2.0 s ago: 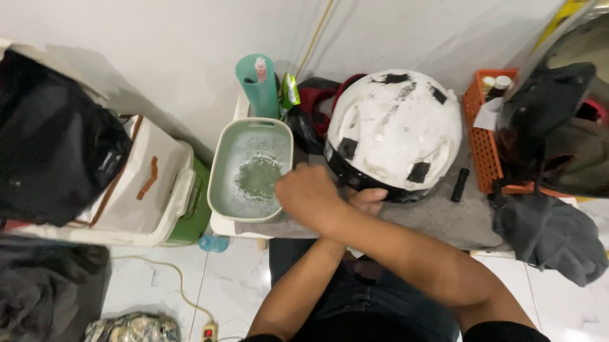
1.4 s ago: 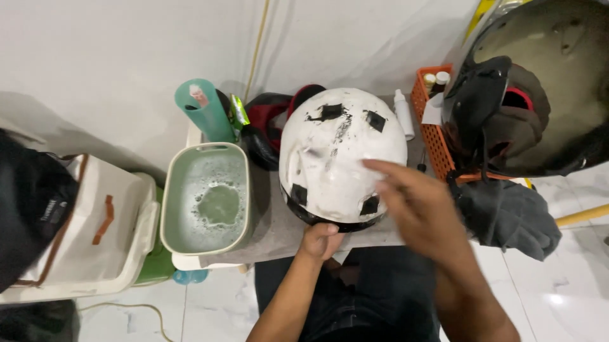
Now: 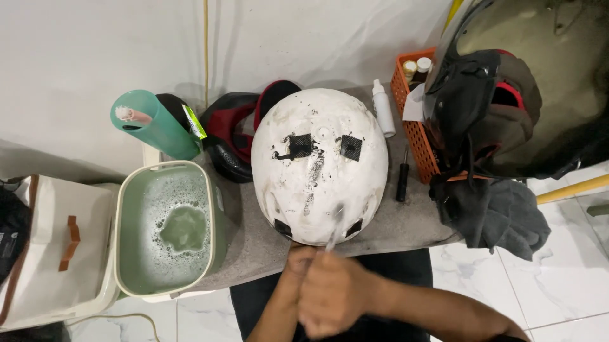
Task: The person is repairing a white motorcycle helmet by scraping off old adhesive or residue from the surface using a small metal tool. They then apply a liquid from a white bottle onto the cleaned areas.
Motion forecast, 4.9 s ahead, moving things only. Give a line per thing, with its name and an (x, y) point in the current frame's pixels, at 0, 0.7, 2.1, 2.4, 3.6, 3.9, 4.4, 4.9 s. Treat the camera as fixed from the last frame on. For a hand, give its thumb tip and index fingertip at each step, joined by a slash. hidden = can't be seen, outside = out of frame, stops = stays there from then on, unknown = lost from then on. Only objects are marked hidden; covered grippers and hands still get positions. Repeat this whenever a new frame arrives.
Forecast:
clear plastic toothbrush: (334, 233) (336, 230) (345, 238) (350, 234) (342, 232) (340, 242) (322, 253) (316, 264)
left hand: (316, 254)/(323, 227) (318, 248)/(326, 231) (314, 250)/(321, 219) (314, 250)/(318, 218) (315, 250)/(322, 220) (318, 251)/(322, 211) (313, 248)/(301, 203) (314, 251)/(298, 202)
right hand: (301, 304)/(318, 295) (310, 294)/(323, 297) (307, 308)/(321, 301) (309, 312)/(320, 303) (322, 304)/(332, 301) (333, 318)/(350, 311) (348, 334)/(353, 324) outside/(363, 334)

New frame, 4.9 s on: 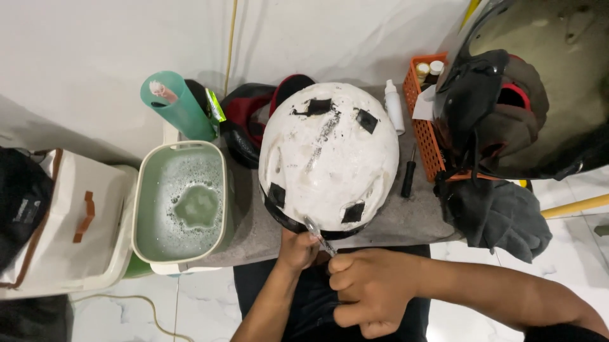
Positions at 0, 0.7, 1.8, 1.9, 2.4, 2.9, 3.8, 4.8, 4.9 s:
white foam helmet liner with black rim: (328, 160) (341, 162) (354, 166) (352, 166) (312, 151) (278, 101) (302, 110) (323, 76) (324, 78)
clear plastic toothbrush: (322, 239) (326, 242) (339, 250) (360, 219) (408, 185) (377, 153) (368, 182) stops
black-handled screwdriver: (409, 174) (409, 174) (409, 174) (409, 174) (409, 174) (409, 174) (415, 203) (416, 49) (402, 44)
left hand: (319, 232)/(307, 187) (332, 238)/(321, 199) (347, 250)/(343, 219) (345, 248)/(339, 213) (285, 218)/(283, 175) (280, 205)/(270, 152) (245, 97)/(264, 77) (307, 62)/(316, 26) (306, 65)/(321, 35)
right hand: (354, 313)/(362, 305) (366, 321)/(371, 314) (377, 337)/(393, 324) (378, 325)/(395, 315) (387, 247)/(388, 248) (379, 199)/(366, 185) (409, 212)/(419, 216) (396, 85)/(443, 53) (382, 85)/(413, 61)

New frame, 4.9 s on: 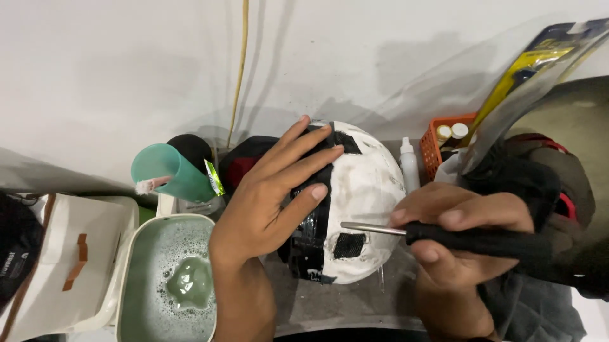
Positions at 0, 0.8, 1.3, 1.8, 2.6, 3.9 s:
black-handled screwdriver: (451, 238) (431, 250) (411, 262) (416, 265) (419, 272) (429, 276)
left hand: (320, 187)/(338, 148) (318, 249)/(344, 154) stops
right hand: (415, 241)/(456, 215) (393, 245)/(406, 250) (392, 262)/(395, 265) (391, 264)/(395, 267) (389, 268)/(393, 267) (396, 266)/(408, 267)

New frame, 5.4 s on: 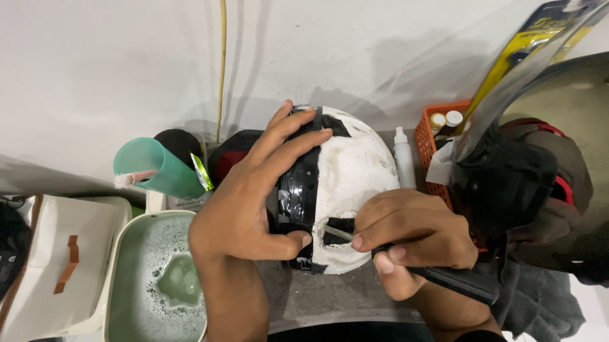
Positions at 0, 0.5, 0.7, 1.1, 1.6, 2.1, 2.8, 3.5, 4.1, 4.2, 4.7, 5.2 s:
right hand: (383, 255)/(394, 255) (381, 253)/(392, 253) (389, 254)/(396, 252) (388, 253)/(394, 253) (383, 251)/(387, 250) (377, 256)/(383, 256) (376, 257)/(380, 255) (378, 257)/(386, 259) (377, 256)/(381, 258) (381, 255)/(386, 257) (380, 254)/(386, 256) (386, 254)/(389, 253)

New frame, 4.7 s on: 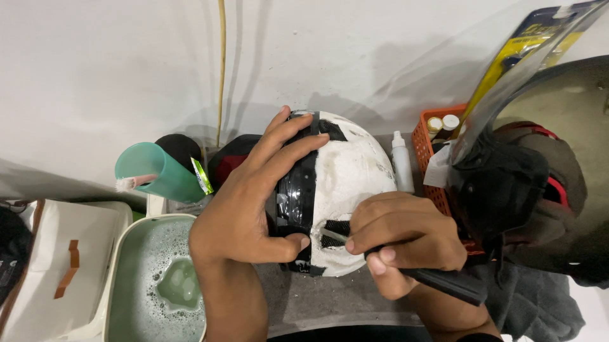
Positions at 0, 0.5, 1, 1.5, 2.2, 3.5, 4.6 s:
white foam helmet liner with black rim: (330, 194) (330, 194) (330, 194) (329, 194) (329, 195) (325, 209) (322, 184)
black-handled screwdriver: (405, 264) (408, 262) (409, 262) (401, 261) (398, 263) (521, 221) (463, 183)
left hand: (302, 240)/(325, 139) (302, 239)/(326, 140) (302, 240)/(325, 139) (301, 240)/(324, 140) (300, 240)/(326, 142) (290, 234)/(323, 180) (315, 205)/(286, 137)
right hand: (376, 253)/(382, 255) (382, 253)/(385, 252) (380, 251)/(383, 250) (375, 255)/(377, 251) (370, 255)/(374, 252) (595, 252)/(523, 202) (501, 189)/(447, 178)

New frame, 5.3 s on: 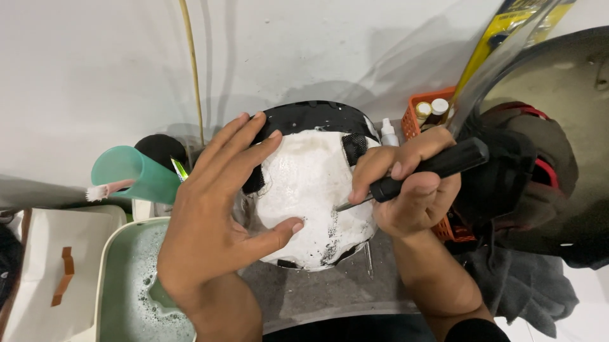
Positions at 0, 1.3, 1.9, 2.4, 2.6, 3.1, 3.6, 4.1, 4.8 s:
white foam helmet liner with black rim: (306, 185) (306, 185) (308, 187) (308, 186) (307, 186) (308, 187) (307, 185) (305, 171) (303, 166)
black-handled screwdriver: (415, 177) (414, 186) (403, 233) (394, 224) (392, 226) (381, 232) (387, 218) (415, 196) (384, 193)
left hand: (302, 219)/(279, 136) (301, 220)/(278, 135) (302, 226)/(280, 137) (309, 231)/(281, 135) (307, 229)/(282, 134) (308, 230)/(282, 135) (309, 228)/(280, 132) (298, 205)/(269, 106) (298, 195)/(266, 100)
right hand: (433, 180)/(401, 175) (421, 191)/(400, 185) (365, 230)/(390, 225) (355, 224)/(380, 219) (353, 227)/(376, 222) (347, 231)/(367, 228) (353, 218)/(379, 213) (372, 198)/(397, 192) (346, 199)/(367, 194)

